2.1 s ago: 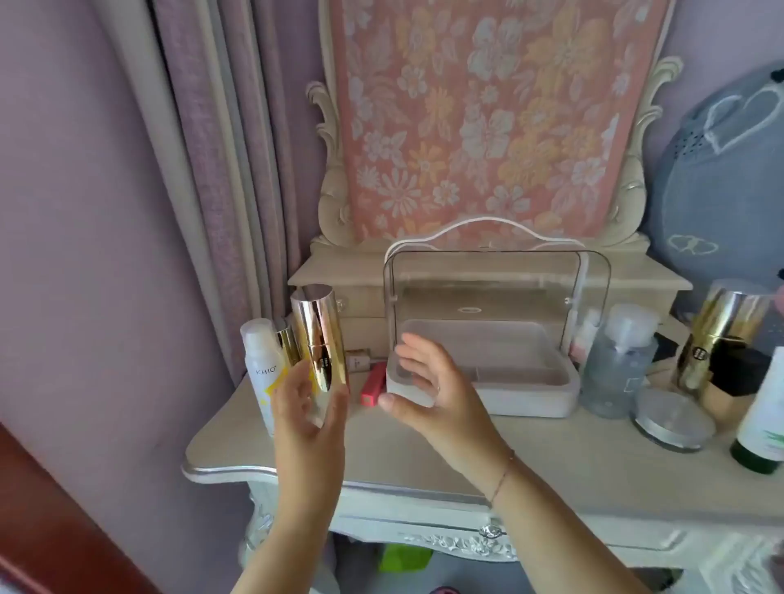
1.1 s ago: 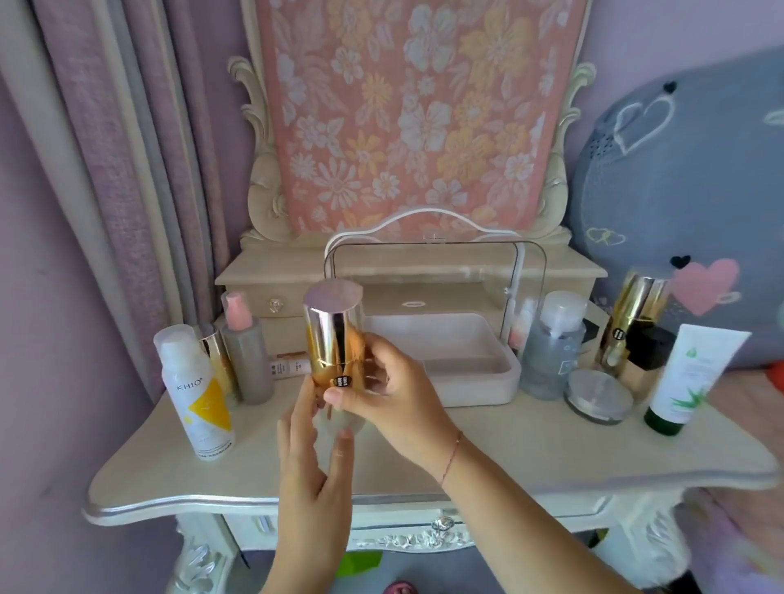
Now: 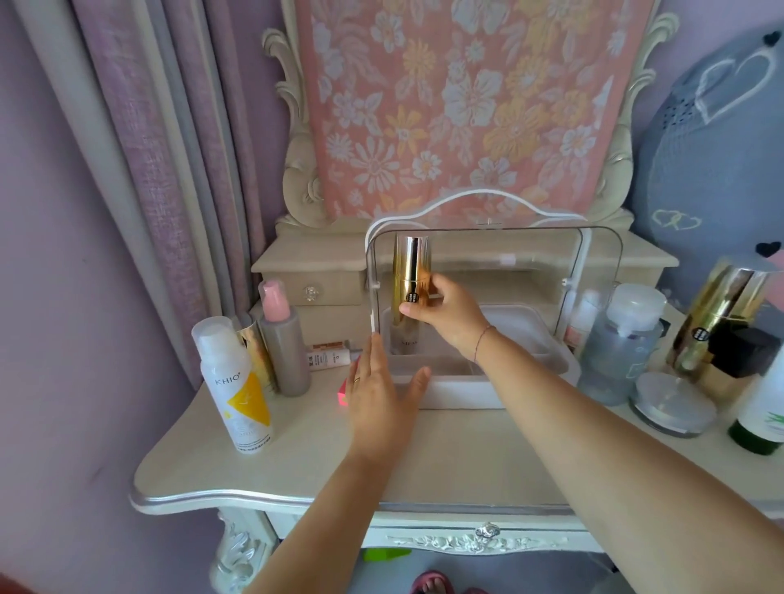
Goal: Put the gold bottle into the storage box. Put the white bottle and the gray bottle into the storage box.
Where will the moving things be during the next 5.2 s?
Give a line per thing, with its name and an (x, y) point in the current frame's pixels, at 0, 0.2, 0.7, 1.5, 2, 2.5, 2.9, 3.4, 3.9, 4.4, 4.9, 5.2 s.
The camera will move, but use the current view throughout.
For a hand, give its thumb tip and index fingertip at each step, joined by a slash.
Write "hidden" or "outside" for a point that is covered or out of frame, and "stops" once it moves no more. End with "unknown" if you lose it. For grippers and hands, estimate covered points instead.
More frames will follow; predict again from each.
tall gold bottle: (717, 316) (717, 316) (717, 316) (717, 316) (721, 313) outside (750, 262) (531, 341) (457, 288) (440, 295) stops
left hand: (424, 364)/(373, 326) (424, 364)/(372, 326) (427, 366)/(378, 327) (746, 349)/(706, 304) (739, 327)/(699, 289) (737, 322)/(689, 271) (733, 348)/(696, 346) (540, 398)/(517, 370) (423, 378)/(426, 374) (426, 373)/(427, 368) (319, 381)/(289, 369) (185, 364)/(201, 359)
right hand: (397, 305)/(407, 285) (392, 304)/(402, 281) (452, 311)/(465, 287) (744, 279)/(742, 229) (723, 315)/(705, 280) outside outside/(735, 169) (502, 366)/(512, 327) (438, 310)/(451, 283) (425, 304)/(436, 284) (438, 313)/(460, 296) (328, 387)/(336, 369)

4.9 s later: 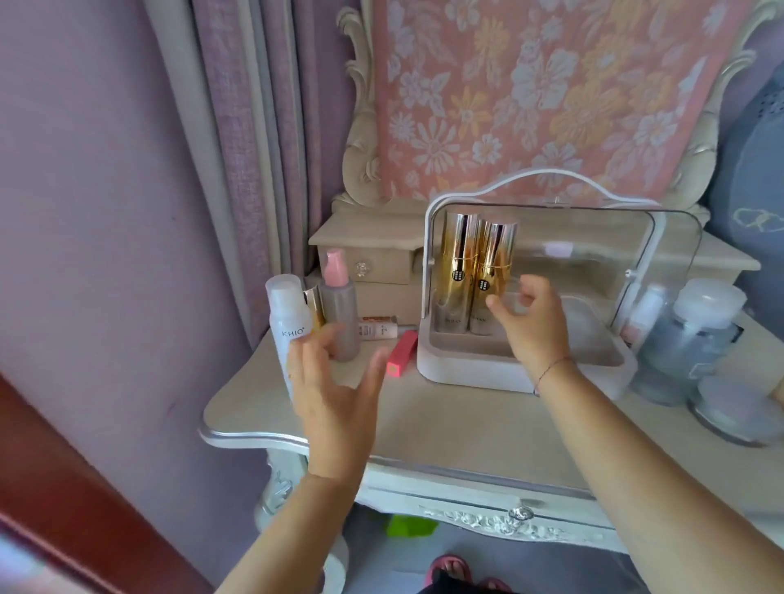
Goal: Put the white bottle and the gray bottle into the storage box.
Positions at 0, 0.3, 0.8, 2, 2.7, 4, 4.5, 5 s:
small gold bottle: (315, 309) (315, 309) hidden (340, 410) (536, 294) (487, 299) stops
white and yellow spray bottle: (292, 331) (292, 331) (298, 336) (336, 330) stops
pink rectangular lipstick: (402, 353) (402, 353) (402, 353) (402, 353) (402, 353) (402, 353) (412, 347) (410, 379)
left hand: (376, 342)/(348, 328) (252, 317)/(264, 316) (304, 323)/(312, 311) (344, 423)/(360, 395) (509, 327)/(483, 291) (403, 346)/(403, 311) (406, 355)/(420, 336) (421, 388)/(411, 371)
right hand: (490, 294)/(513, 280) (381, 350)/(389, 334) (276, 386)/(313, 343) (333, 445)/(347, 401) (510, 308)/(530, 282) (476, 309)/(487, 324) (509, 327)/(517, 311) (506, 371)/(502, 362)

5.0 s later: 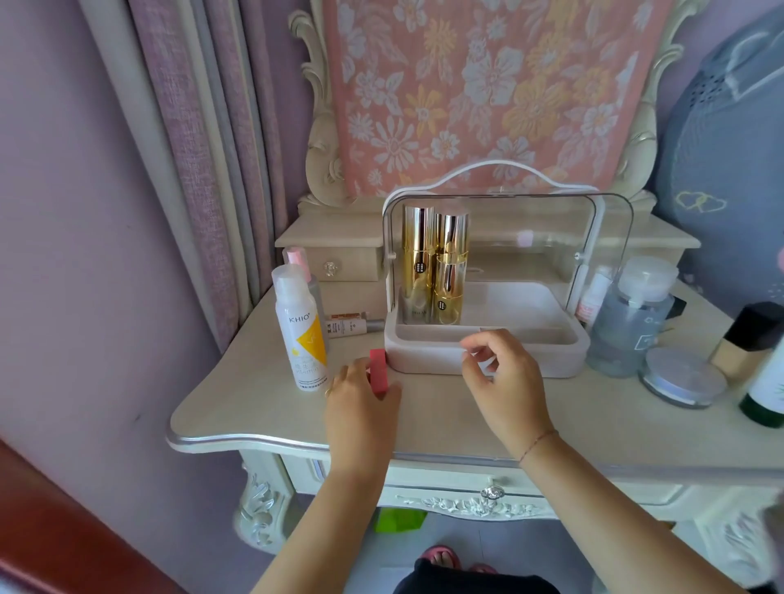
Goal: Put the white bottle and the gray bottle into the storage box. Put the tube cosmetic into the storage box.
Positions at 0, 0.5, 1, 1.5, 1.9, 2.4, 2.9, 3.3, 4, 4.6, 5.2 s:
white and yellow spray bottle: (301, 329) (299, 321) (433, 298) (501, 267) (482, 269) (481, 266) (482, 223) stops
gray bottle with pink cap: (309, 284) (309, 284) (309, 284) (309, 284) (309, 284) (309, 284) (303, 298) (342, 306) (513, 260) (476, 272) (440, 266)
left hand: (388, 379)/(379, 362) (330, 343)/(287, 334) (461, 344)/(431, 314) (475, 360)/(476, 339) (470, 357)/(477, 337) (469, 345)/(478, 324) (335, 313)/(301, 299) (385, 325)/(360, 324) (464, 350)/(455, 329) (458, 355)/(458, 339) (336, 341)/(329, 323)
right hand: (468, 355)/(464, 348) (469, 357)/(463, 350) (424, 372)/(434, 320) (483, 300)/(495, 290) (467, 299)/(477, 290) (476, 289)/(495, 279) (491, 342)/(492, 326) (430, 372)/(437, 322) (485, 296)/(503, 279) (458, 309)/(476, 298) (499, 322)/(509, 299)

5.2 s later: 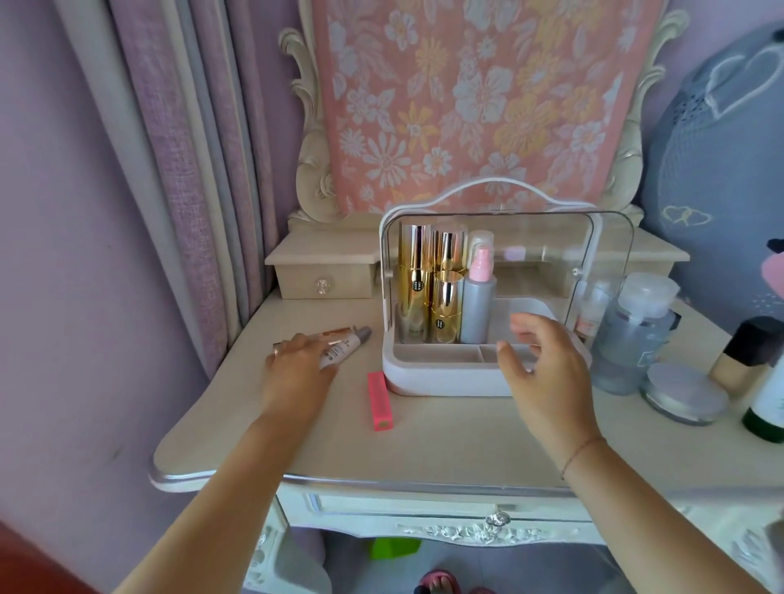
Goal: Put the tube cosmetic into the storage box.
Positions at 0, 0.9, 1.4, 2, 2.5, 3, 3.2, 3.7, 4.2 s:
white BB cream tube: (337, 352) (419, 290) (403, 300) stops
silver and orange tube: (326, 336) (326, 336) (326, 336) (314, 336) (331, 321) (388, 345) (397, 337) (433, 290) (427, 295)
left hand: (331, 363)/(323, 344) (349, 320)/(361, 323) (358, 346)/(367, 338) (296, 353)/(291, 341) (327, 364)/(314, 343) (382, 396)/(363, 374) (392, 389)/(375, 366) (398, 346)/(375, 323) (398, 348)/(386, 329)
right hand: (502, 342)/(510, 318) (409, 306)/(414, 302) (404, 304)/(407, 312) (411, 311)/(412, 318) (387, 335)/(386, 332) (387, 339)/(383, 343) (399, 331)/(393, 336) (441, 288)/(440, 292) (436, 288)/(434, 295)

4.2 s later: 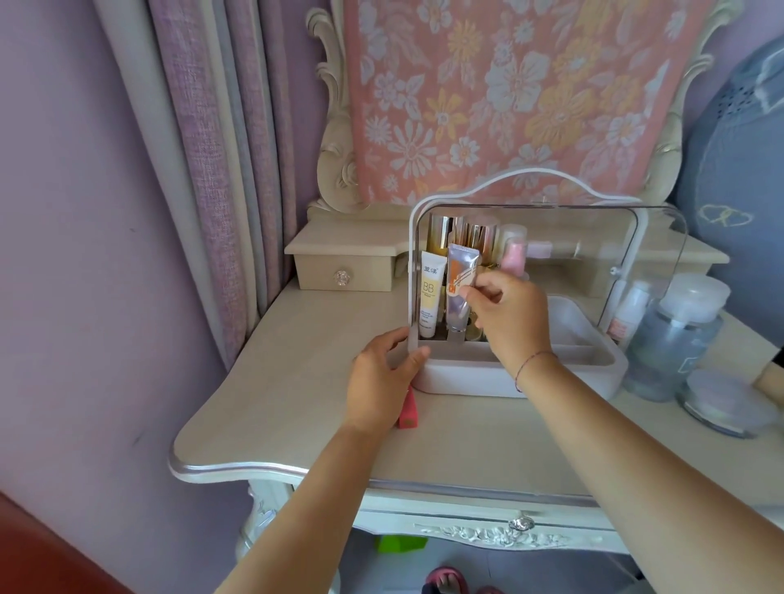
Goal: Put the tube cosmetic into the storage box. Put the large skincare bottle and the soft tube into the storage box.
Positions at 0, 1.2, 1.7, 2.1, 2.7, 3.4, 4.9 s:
large clear skincare bottle: (673, 339) (673, 339) (673, 339) (667, 338) (612, 311) (569, 286) (590, 285)
left hand: (424, 344)/(410, 324) (417, 339)/(402, 323) (536, 364)/(524, 338) (527, 377)/(529, 364) (598, 366)/(596, 323) (585, 316)/(543, 294) outside
right hand: (466, 283)/(463, 291) (485, 298)/(494, 301) (654, 330)/(717, 306) (635, 333)/(690, 311) (578, 323)/(631, 281) (612, 370)/(612, 341) outside

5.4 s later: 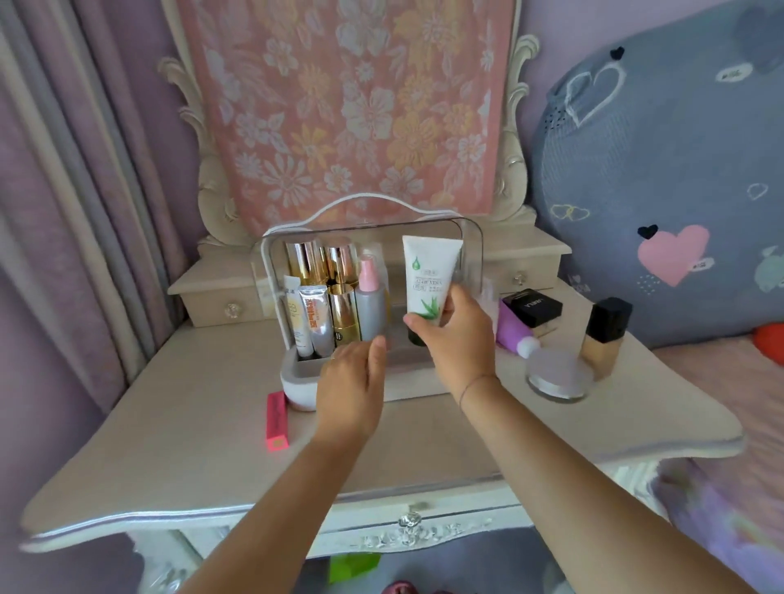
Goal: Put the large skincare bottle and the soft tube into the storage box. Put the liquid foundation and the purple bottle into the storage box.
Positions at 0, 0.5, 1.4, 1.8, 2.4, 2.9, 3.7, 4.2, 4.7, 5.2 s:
white aloe tube with green cap: (428, 289) (404, 297) (400, 301) stops
foundation bottle with black cap: (603, 338) (603, 338) (603, 338) (603, 338) (604, 333) (585, 288) (432, 302) (428, 310) (431, 310) (438, 312)
left hand: (378, 336)/(387, 357) (371, 358)/(365, 388) (371, 357)/(366, 390) (372, 360)/(374, 381) (385, 375)/(385, 368) stops
right hand: (405, 316)/(427, 304) (388, 321)/(414, 308) (409, 304)/(417, 317) (451, 314)/(455, 319) (587, 340)/(601, 311) (557, 295)/(592, 268) (416, 305)/(444, 276) (418, 319)/(439, 282) (427, 309)/(445, 275) (447, 319)/(455, 289)

